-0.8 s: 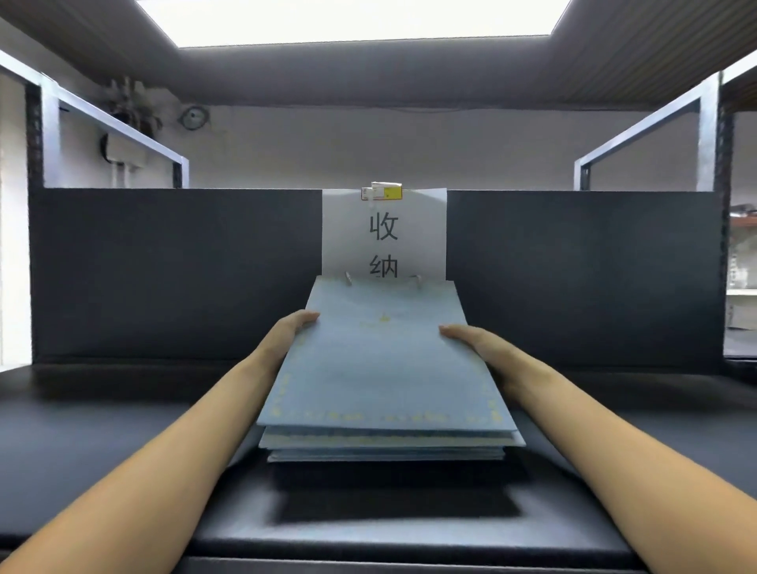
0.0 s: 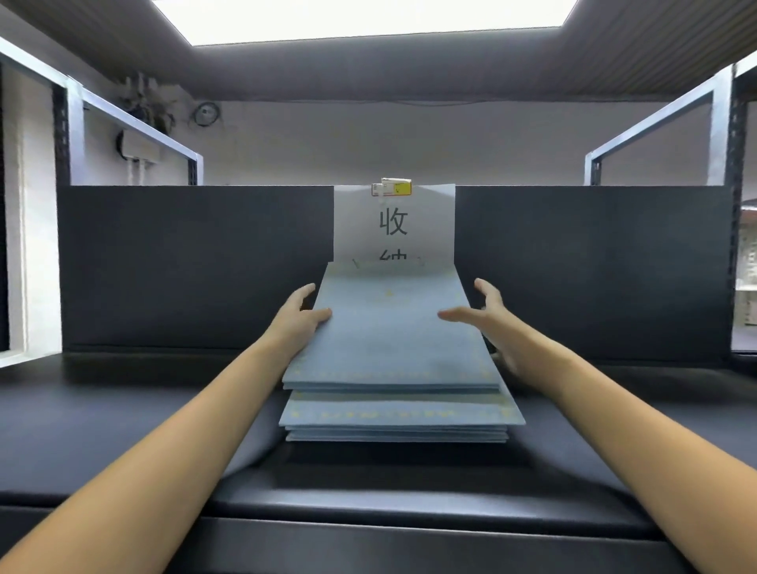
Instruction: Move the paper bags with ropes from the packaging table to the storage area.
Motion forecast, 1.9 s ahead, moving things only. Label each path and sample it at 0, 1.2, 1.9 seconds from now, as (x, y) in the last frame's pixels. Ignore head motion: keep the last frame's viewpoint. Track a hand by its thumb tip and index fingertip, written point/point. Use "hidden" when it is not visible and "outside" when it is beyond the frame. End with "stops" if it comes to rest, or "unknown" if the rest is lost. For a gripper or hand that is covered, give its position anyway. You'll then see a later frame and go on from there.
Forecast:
left hand: (330, 307)/(315, 282) (371, 446)/(338, 338) (370, 429)/(336, 324)
right hand: (436, 310)/(472, 276) (412, 441)/(419, 338) (423, 433)/(428, 327)

